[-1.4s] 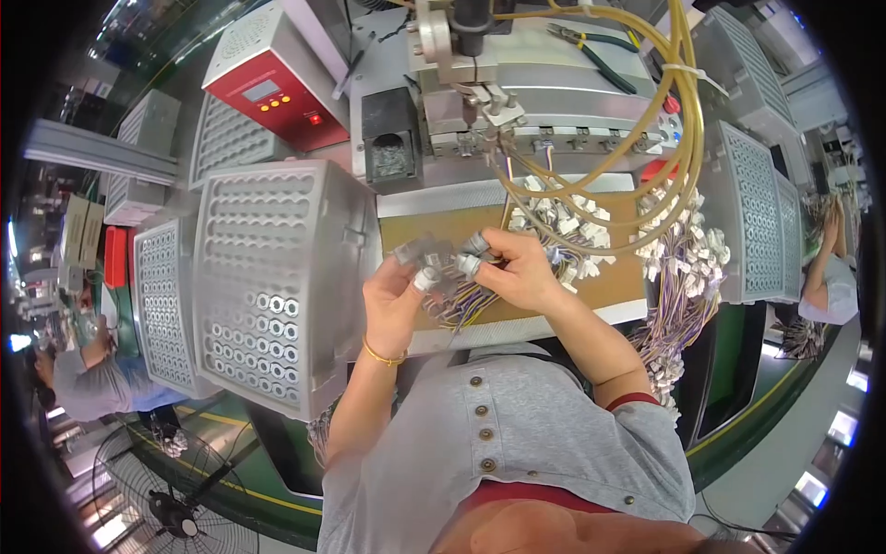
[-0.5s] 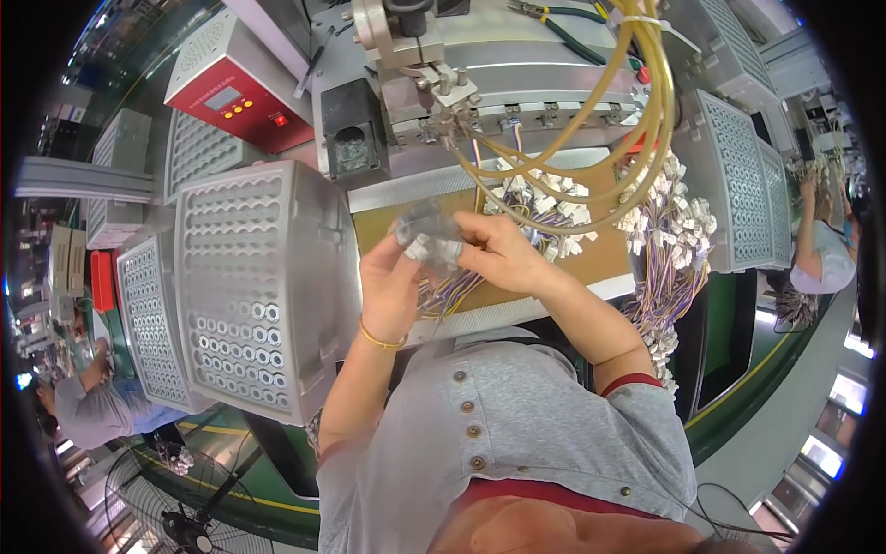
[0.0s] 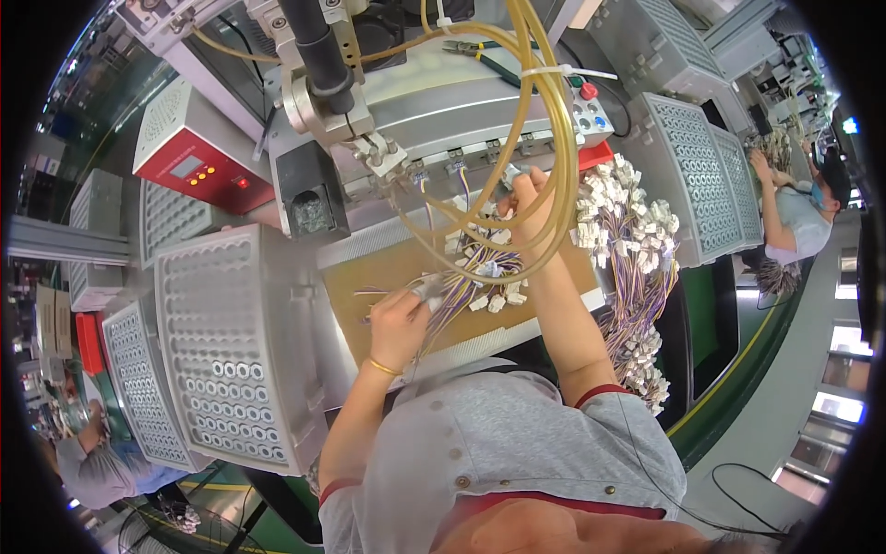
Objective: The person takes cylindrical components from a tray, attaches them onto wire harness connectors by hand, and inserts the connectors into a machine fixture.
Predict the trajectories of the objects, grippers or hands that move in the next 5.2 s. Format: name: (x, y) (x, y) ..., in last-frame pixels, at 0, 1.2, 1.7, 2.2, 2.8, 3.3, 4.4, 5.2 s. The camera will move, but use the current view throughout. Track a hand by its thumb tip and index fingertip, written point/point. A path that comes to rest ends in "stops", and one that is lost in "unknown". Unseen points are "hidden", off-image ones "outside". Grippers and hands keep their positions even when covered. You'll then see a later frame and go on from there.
small cylindrical metal motor: (507, 177) hidden (492, 153) stops
purple and yellow wire harness: (518, 202) hidden (502, 182) stops
small cylindrical metal motor: hidden hidden (398, 299) (414, 304) (437, 287) (541, 167) (539, 172) (499, 199)
purple and yellow wire harness: hidden (427, 284) (449, 288) (450, 291) (472, 273) (546, 192) (552, 193) (515, 220)
left hand: (426, 304)/(422, 300) (212, 372)/(201, 372) (396, 313)/(384, 280) (407, 322)/(396, 288) (429, 295)/(432, 269) (441, 306)/(442, 295) (362, 318)/(355, 310) (407, 310)/(405, 283)
right hand: (512, 176)/(511, 180) (436, 286)/(426, 281) (425, 293)/(424, 287) (428, 299)/(429, 290) (453, 274)/(443, 265) (541, 166)/(537, 169) (548, 169)/(549, 168) (509, 215)/(512, 187)

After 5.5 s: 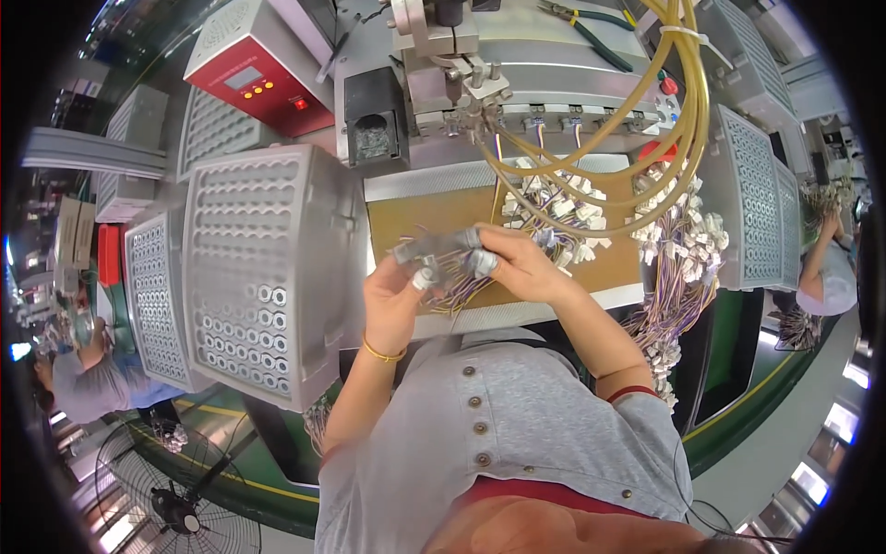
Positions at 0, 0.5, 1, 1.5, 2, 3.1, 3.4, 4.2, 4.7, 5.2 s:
small cylindrical metal motor: (431, 262) (449, 260) (467, 271) (507, 255) (619, 139) hidden hidden hidden (608, 121) (608, 121)
purple and yellow wire harness: (490, 255) (507, 257) (511, 265) (539, 252) (622, 173) hidden hidden hidden (611, 149) (611, 149)
small cylindrical metal motor: hidden hidden hidden hidden hidden hidden hidden (290, 279) (436, 273) (445, 276)
purple and yellow wire harness: hidden hidden hidden hidden hidden hidden hidden (454, 256) (483, 261) (490, 271)
left hand: (425, 271)/(424, 242) (444, 274)/(438, 240) (453, 280)/(451, 248) (480, 255)/(491, 234) (483, 265)/(482, 259) (410, 270)/(414, 259) (402, 278)/(401, 258) (300, 287)/(290, 269) (431, 287)/(427, 249) (441, 291)/(435, 256)
right hand: (469, 261)/(463, 250) (473, 263)/(471, 256) (478, 266)/(486, 265) (503, 258)/(495, 247) (615, 149)/(609, 149) (668, 135)/(672, 117) (518, 241)/(510, 218) (451, 259)/(449, 256) (459, 271)/(458, 263) (464, 274)/(471, 269)

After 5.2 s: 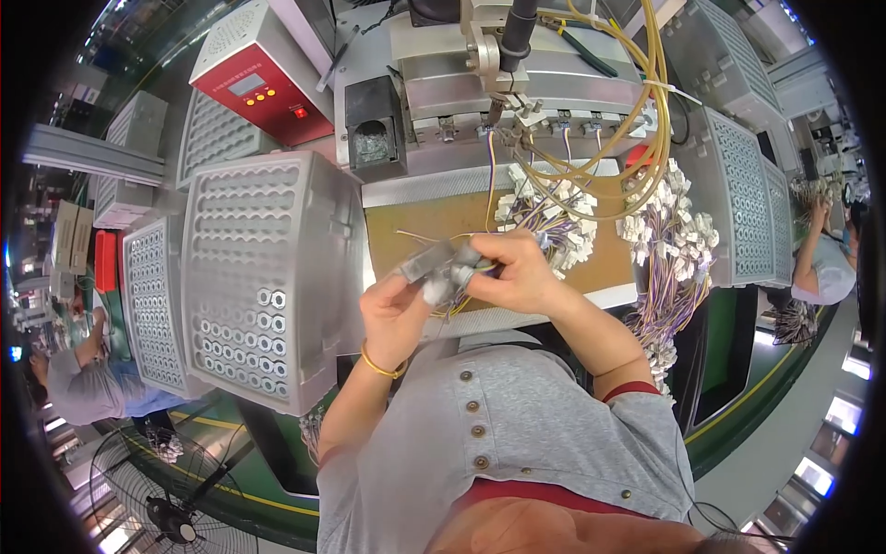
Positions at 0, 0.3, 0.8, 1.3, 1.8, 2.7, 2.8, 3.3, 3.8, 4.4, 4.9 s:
small cylindrical metal motor: (444, 274) (448, 260) (630, 158) (627, 152) hidden hidden hidden hidden hidden hidden hidden
purple and yellow wire harness: (487, 269) (489, 260) (628, 183) (621, 183) hidden hidden hidden hidden hidden hidden hidden
small cylindrical metal motor: hidden hidden hidden hidden hidden (325, 263) (389, 253) (430, 250) (439, 246) (460, 208) (457, 150)
purple and yellow wire harness: hidden hidden hidden hidden hidden (450, 236) (453, 238) (474, 243) (474, 246) (484, 219) (486, 173)
left hand: (440, 289)/(434, 256) (441, 259)/(447, 236) (499, 293)/(491, 272) (406, 246)/(403, 228) (393, 241)/(385, 236) (330, 274)/(326, 253) (389, 263)/(386, 240) (425, 266)/(421, 236) (437, 256)/(435, 237) (456, 250)/(446, 211) (446, 261)/(442, 248)
right hand: (462, 272)/(469, 267) (470, 268)/(467, 260) (630, 157)/(626, 158) (638, 148)/(631, 149) (552, 225)/(549, 209) (446, 244)/(449, 237) (450, 246)/(447, 236) (451, 248)/(456, 243) (459, 255)/(466, 246) (461, 215)/(455, 208) (463, 158)/(465, 164)

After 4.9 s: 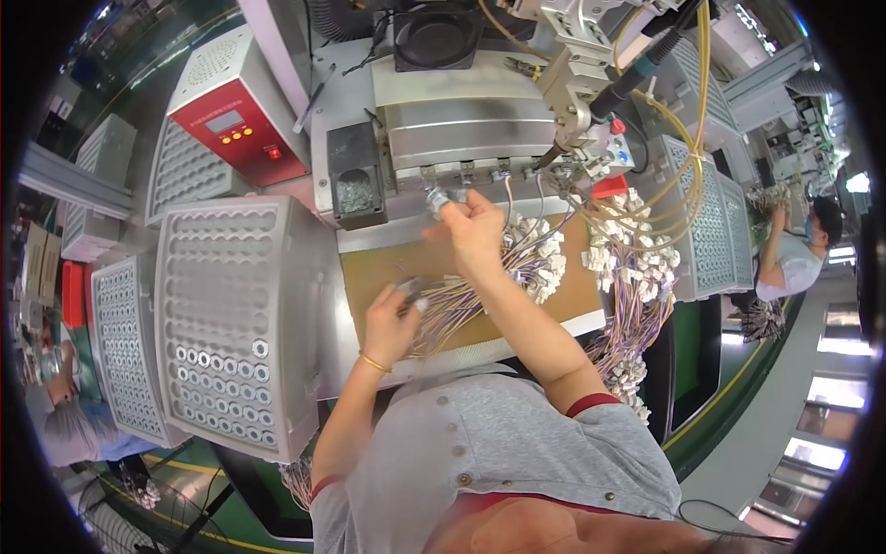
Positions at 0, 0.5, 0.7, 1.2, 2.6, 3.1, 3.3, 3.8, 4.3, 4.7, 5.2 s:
purple and yellow wire harness: (461, 217) (443, 227) stops
small cylindrical metal motor: hidden hidden hidden hidden hidden (313, 315) (408, 290) (432, 299) (428, 284) (486, 234) (458, 238)
purple and yellow wire harness: hidden hidden hidden hidden (474, 277) (451, 285) (468, 286) (469, 291) (461, 283) (507, 248) (481, 248)
left hand: (422, 303)/(418, 291) (375, 291)/(373, 277) (378, 282)/(377, 268) (386, 266)/(391, 253) (285, 346)/(273, 329) (316, 321)/(305, 297) (406, 303)/(397, 275) (429, 313)/(421, 278) (414, 285)/(422, 264) (422, 279)/(422, 261) (434, 301)/(433, 302)
right hand: (439, 204)/(441, 210) (685, 486)/(680, 471) (693, 509)/(684, 515) (723, 500)/(720, 487) (465, 286)/(460, 276) (438, 295)/(447, 288) (442, 294)/(453, 290) (449, 295)/(462, 292) (444, 288)/(447, 284) (484, 236)/(483, 227) (465, 246)/(482, 248)

